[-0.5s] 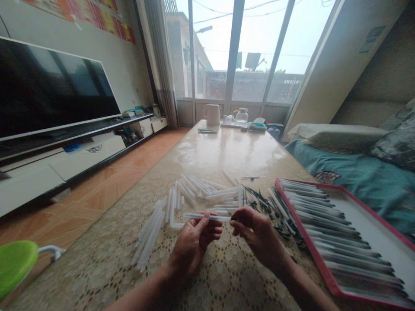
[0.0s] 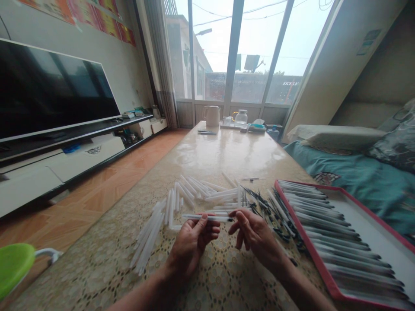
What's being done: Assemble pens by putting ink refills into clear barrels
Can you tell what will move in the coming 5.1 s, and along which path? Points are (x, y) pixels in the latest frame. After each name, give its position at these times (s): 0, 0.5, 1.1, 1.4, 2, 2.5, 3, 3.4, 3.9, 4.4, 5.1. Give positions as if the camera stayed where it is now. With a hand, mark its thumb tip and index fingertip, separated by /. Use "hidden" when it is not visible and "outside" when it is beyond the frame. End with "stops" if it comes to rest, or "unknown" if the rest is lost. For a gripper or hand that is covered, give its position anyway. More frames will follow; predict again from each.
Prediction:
clear pen barrel with refill: (206, 218) (206, 218) (206, 219) (206, 219) (205, 218) (205, 218) (206, 219) (206, 219) (205, 219) (206, 219) (240, 198)
small black pen end plug: (231, 219) (230, 222) (230, 222) (230, 224) (229, 222) (229, 221) (230, 223) (230, 223) (230, 223) (231, 223) (249, 208)
left hand: (211, 216)/(214, 219) (211, 216)/(214, 220) (211, 216)/(213, 218) (212, 216)/(215, 220) (209, 215)/(213, 219) (211, 215)/(214, 218) (211, 215)/(214, 219) (211, 216)/(215, 220) (212, 216)/(214, 220) (211, 216)/(214, 219) (236, 259)/(239, 251)
right hand: (234, 215)/(229, 222) (229, 219)/(233, 237) (232, 224)/(232, 235) (230, 222)/(233, 237) (228, 219)/(228, 229) (228, 221)/(228, 230) (231, 219)/(234, 238) (231, 219)/(233, 239) (227, 223)/(229, 229) (228, 221)/(231, 234) (247, 208)/(245, 216)

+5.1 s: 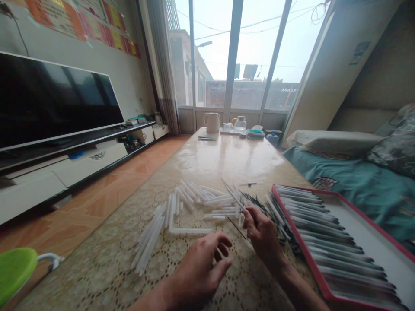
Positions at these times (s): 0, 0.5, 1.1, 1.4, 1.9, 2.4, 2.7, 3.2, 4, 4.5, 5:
clear pen barrel with refill: (237, 201) (243, 198) (226, 216) (223, 221) (217, 228) (219, 231) (228, 217) (319, 209) hidden hidden hidden
clear pen barrel: (237, 203) (237, 203) (237, 203) (237, 203) (237, 203) (237, 203) (237, 203) (237, 203) (237, 203) (234, 208) (199, 219)
small black pen end plug: (246, 212) (244, 215) (242, 220) (239, 224) hidden hidden hidden hidden hidden hidden hidden
small clear pen cap: hidden (220, 207) (202, 218) (202, 219) (205, 224) (208, 227) (215, 212) hidden hidden hidden hidden
left hand: (232, 259)/(235, 252) (223, 209)/(224, 207) (204, 218)/(203, 220) (204, 218)/(203, 220) (209, 222)/(208, 226) (212, 227)/(210, 228) (213, 223)/(211, 212) (212, 222)/(212, 219) (216, 229)/(217, 230) (217, 229)/(217, 226) (204, 216)/(207, 220)
right hand: (244, 211)/(242, 219) (249, 208)/(247, 213) (243, 223)/(239, 223) (240, 227)/(238, 229) (228, 235)/(229, 239) (226, 233)/(228, 249) (239, 223)/(239, 232) (319, 216)/(315, 214) (248, 212)/(248, 214) (239, 212)/(240, 214) (244, 233)/(246, 236)

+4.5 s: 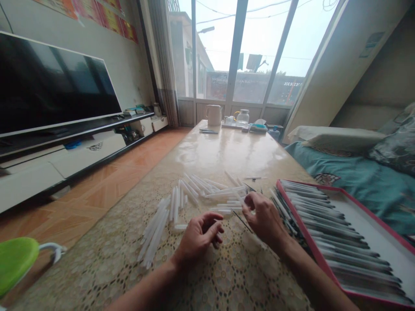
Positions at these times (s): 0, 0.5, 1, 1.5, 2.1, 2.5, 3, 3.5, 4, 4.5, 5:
clear pen barrel: (241, 202) (206, 213) (198, 208) (199, 208) (216, 221) (208, 213) (209, 215) (208, 215) (210, 216) (212, 217) (213, 218)
black ink refill: (243, 222) (241, 221) (234, 218) (235, 219) (216, 221) (206, 214) (207, 215) (207, 216) (208, 217) (210, 217) (211, 219)
small black pen end plug: hidden hidden hidden hidden hidden hidden hidden (267, 206) (236, 223) stops
left hand: (224, 223)/(223, 219) (210, 210)/(212, 214) (192, 205)/(198, 208) (193, 203)/(197, 207) (217, 219)/(221, 221) (209, 214)/(210, 213) (213, 214)/(212, 216) (214, 213)/(214, 215) (215, 215)/(217, 217) (216, 216)/(218, 217) (217, 218)/(220, 220)
right hand: (245, 206)/(246, 209) (250, 227)/(252, 230) (246, 226)/(247, 231) (246, 226)/(248, 233) (246, 222)/(238, 220) (278, 215)/(276, 215) (277, 216)/(270, 216) (271, 209)/(266, 211) (237, 224)/(238, 223) (234, 223)/(235, 223) (236, 222)/(238, 236)

